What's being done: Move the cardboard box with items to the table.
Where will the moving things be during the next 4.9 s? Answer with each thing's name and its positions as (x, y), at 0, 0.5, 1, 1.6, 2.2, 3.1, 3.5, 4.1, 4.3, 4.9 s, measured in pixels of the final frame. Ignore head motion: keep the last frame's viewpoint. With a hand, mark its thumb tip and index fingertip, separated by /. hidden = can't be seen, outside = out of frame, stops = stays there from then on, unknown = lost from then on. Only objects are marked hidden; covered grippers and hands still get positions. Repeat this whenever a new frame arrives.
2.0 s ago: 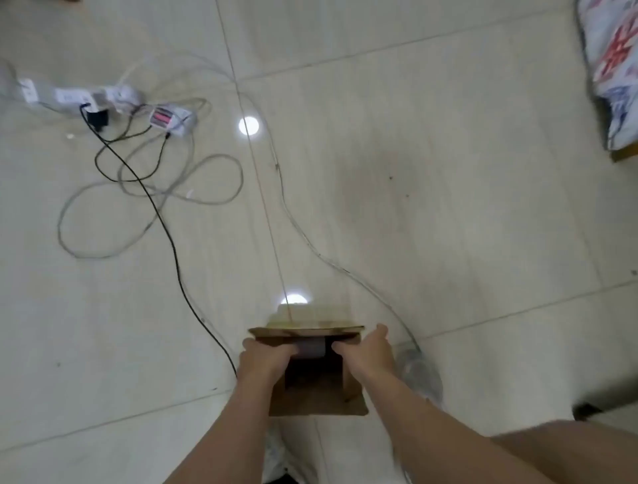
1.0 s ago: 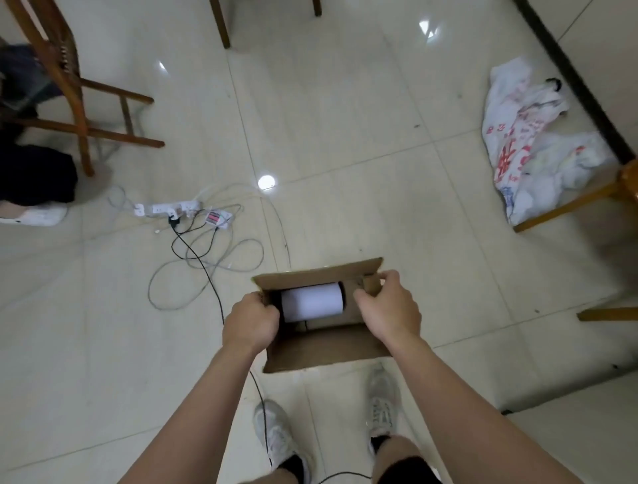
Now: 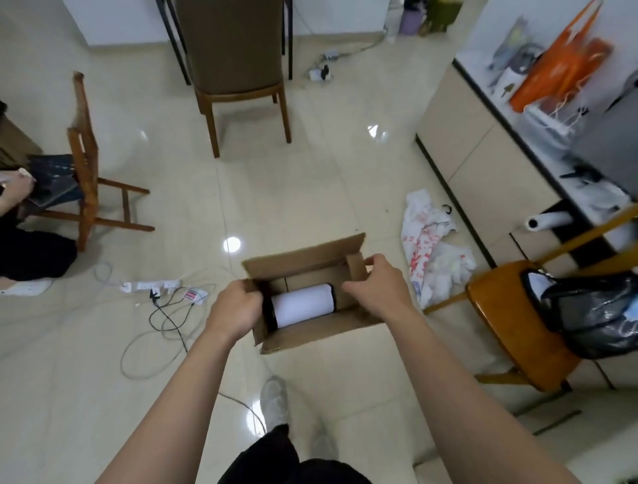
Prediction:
brown cardboard box with shipping label: (309, 294) (322, 191) (356, 121) (349, 56) (359, 3) outside outside outside outside outside
white cylinder with black ends: (303, 305) (319, 199) (352, 134) (347, 67) (360, 12) outside outside outside outside outside
left hand: (255, 301)/(259, 307) (274, 199)/(280, 205) (319, 144)/(324, 146) (315, 56)/(315, 71) (336, 6)/(340, 10) outside outside outside outside outside
right hand: (344, 284)/(365, 263) (378, 172)/(409, 180) (371, 140)/(375, 123) (367, 71)/(371, 62) (372, 26)/(374, 21) outside outside outside outside outside

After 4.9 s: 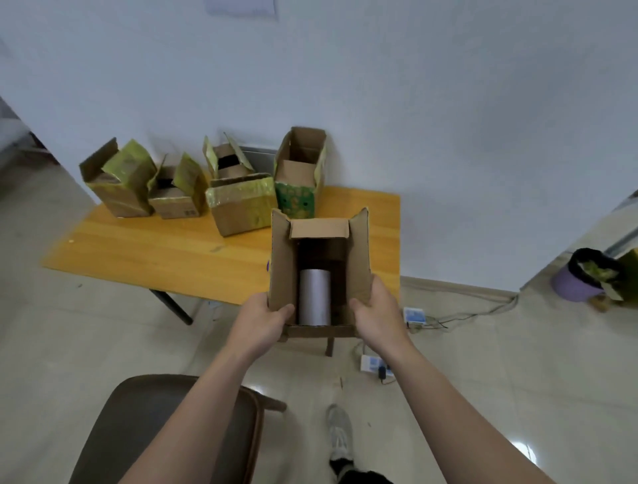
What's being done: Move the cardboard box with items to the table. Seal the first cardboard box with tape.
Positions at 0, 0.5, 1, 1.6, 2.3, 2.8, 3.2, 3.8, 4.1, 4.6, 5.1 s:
brown cardboard box with shipping label: (319, 275) (301, 215) (279, 202) (228, 220) (215, 239) (180, 256) (179, 256) (200, 249) (197, 252) stops
white cylinder with black ends: (315, 296) (302, 229) (275, 213) (223, 223) (206, 239) hidden hidden hidden hidden hidden hidden
left hand: (292, 301)/(283, 313) (277, 235)/(278, 240) (253, 214)/(242, 218) (205, 220)/(209, 218) (209, 216)/(220, 209) (153, 219)/(173, 233) (169, 234)/(180, 239) (193, 227)/(195, 228) (213, 250)/(227, 223) (217, 249)/(234, 228) (221, 257)/(233, 226)
right hand: (355, 296)/(360, 278) (333, 232)/(330, 223) (295, 202)/(313, 182) (250, 200)/(277, 187) (230, 231)/(245, 227) (208, 230)/(229, 243) (207, 240)/(226, 247) (230, 227)/(227, 218) (228, 231)/(237, 219) (289, 267)/(307, 270) (291, 257)/(304, 253)

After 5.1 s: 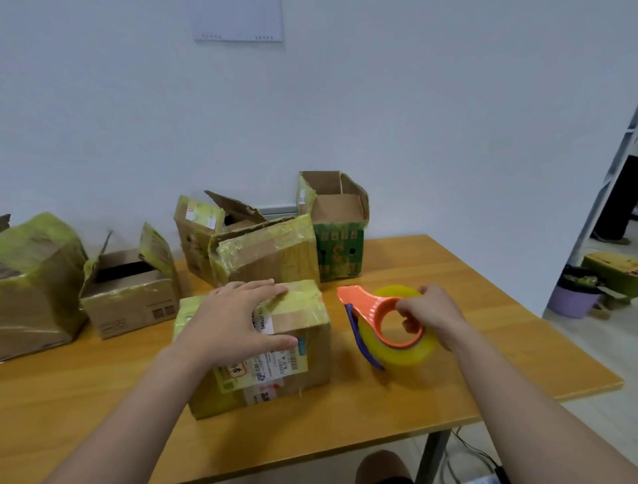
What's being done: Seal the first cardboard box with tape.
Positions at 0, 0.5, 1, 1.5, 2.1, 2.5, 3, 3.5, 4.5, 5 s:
orange and blue tape dispenser with yellow tape: (392, 325) (308, 250) (283, 268) (281, 269) (271, 274) (274, 269) (284, 260) (279, 273) (263, 269) (268, 275)
left hand: (302, 338)/(291, 281) (224, 240)/(247, 252) (235, 263)/(227, 267) (238, 269)/(231, 268) (230, 288)/(221, 273) (221, 288)/(221, 273) (220, 271)/(230, 264) (234, 259)/(225, 260) (201, 272)/(213, 275) (204, 285)/(219, 286)
right hand: (400, 312)/(411, 300) (320, 245)/(312, 210) (295, 260)/(281, 227) (289, 264)/(277, 228) (274, 269)/(260, 237) (287, 260)/(262, 219) (297, 235)/(299, 209) (292, 245)/(297, 253) (264, 228)/(262, 249) (285, 234)/(269, 266)

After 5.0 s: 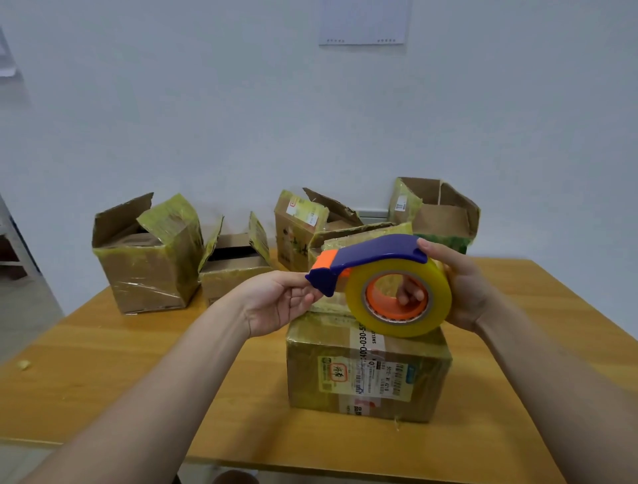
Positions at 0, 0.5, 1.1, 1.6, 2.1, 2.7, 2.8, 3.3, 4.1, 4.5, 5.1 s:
brown cardboard box with shipping label: (367, 361) (367, 361) (367, 361) (367, 361) (367, 361) (367, 361) (367, 361) (365, 354) (355, 358) (355, 360) (325, 353)
orange and blue tape dispenser with yellow tape: (391, 284) (403, 286) (391, 280) (381, 283) (377, 282) (378, 283) (378, 283) (380, 281) (434, 289) (419, 287) (443, 295)
left hand: (317, 282)/(330, 285) (313, 290)/(323, 288) (305, 292)/(306, 292) (304, 300)/(305, 303) (270, 262)/(272, 255) (261, 262)/(286, 266) (283, 246)/(312, 261) (353, 357)/(337, 278) (333, 357)/(334, 292) (373, 368)/(352, 292) (337, 360)/(329, 293)
right hand: (413, 244)/(389, 274) (415, 248)/(405, 276) (373, 234)/(376, 262) (356, 239)/(366, 266) (350, 249)/(363, 263) (353, 250)/(358, 266) (354, 246)/(357, 262) (369, 235)/(359, 256) (411, 248)/(404, 258) (391, 244)/(392, 252) (431, 254)/(418, 266)

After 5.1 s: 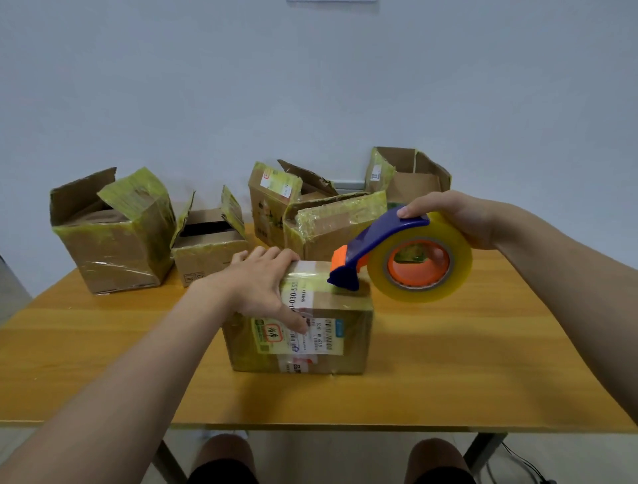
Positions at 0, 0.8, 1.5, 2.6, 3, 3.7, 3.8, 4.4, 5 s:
orange and blue tape dispenser with yellow tape: (410, 256) (416, 261) (447, 257) (439, 240) (429, 241) (408, 230) (397, 221) (335, 218) (341, 221)
left hand: (310, 324)/(303, 262) (377, 314)/(353, 266) (375, 314)/(372, 253) (376, 314)/(370, 251) (376, 316)/(369, 261) (374, 272)/(345, 258) (373, 268)/(345, 258) (339, 310)/(333, 265) (257, 283)/(252, 262)
right hand: (397, 215)/(388, 230) (402, 218)/(393, 237) (416, 226)/(428, 242) (398, 207)/(410, 218) (367, 223)/(392, 230) (381, 199)/(428, 217) (382, 188)/(417, 224) (332, 205)/(328, 220) (340, 204)/(336, 221)

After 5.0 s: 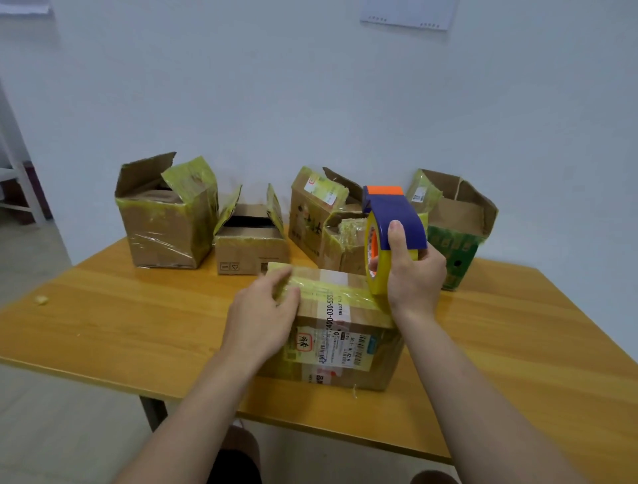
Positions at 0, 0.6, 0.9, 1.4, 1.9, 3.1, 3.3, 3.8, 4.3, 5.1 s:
brown cardboard box with shipping label: (327, 327) (328, 326) (327, 324) (362, 336) (402, 374) (401, 337) stops
orange and blue tape dispenser with yellow tape: (392, 237) (397, 237) (404, 236) (458, 241) (453, 240) (486, 275) (488, 280) (498, 306) (516, 319) (503, 326)
left hand: (299, 282)/(295, 261) (308, 267)/(265, 275) (372, 290)/(352, 268) (436, 337)/(414, 297) (446, 413)/(469, 373) (399, 239)/(409, 249) (390, 263)/(399, 268) (366, 286)/(369, 291) (369, 311)/(361, 309) (364, 321)/(351, 325)
right hand: (397, 220)/(384, 235) (405, 224)/(389, 236) (420, 222)/(391, 241) (485, 215)/(462, 228) (474, 206)/(456, 227) (512, 242)/(476, 248) (514, 251)/(476, 257) (524, 270)/(476, 279) (515, 269)/(499, 296) (486, 287)/(465, 304)

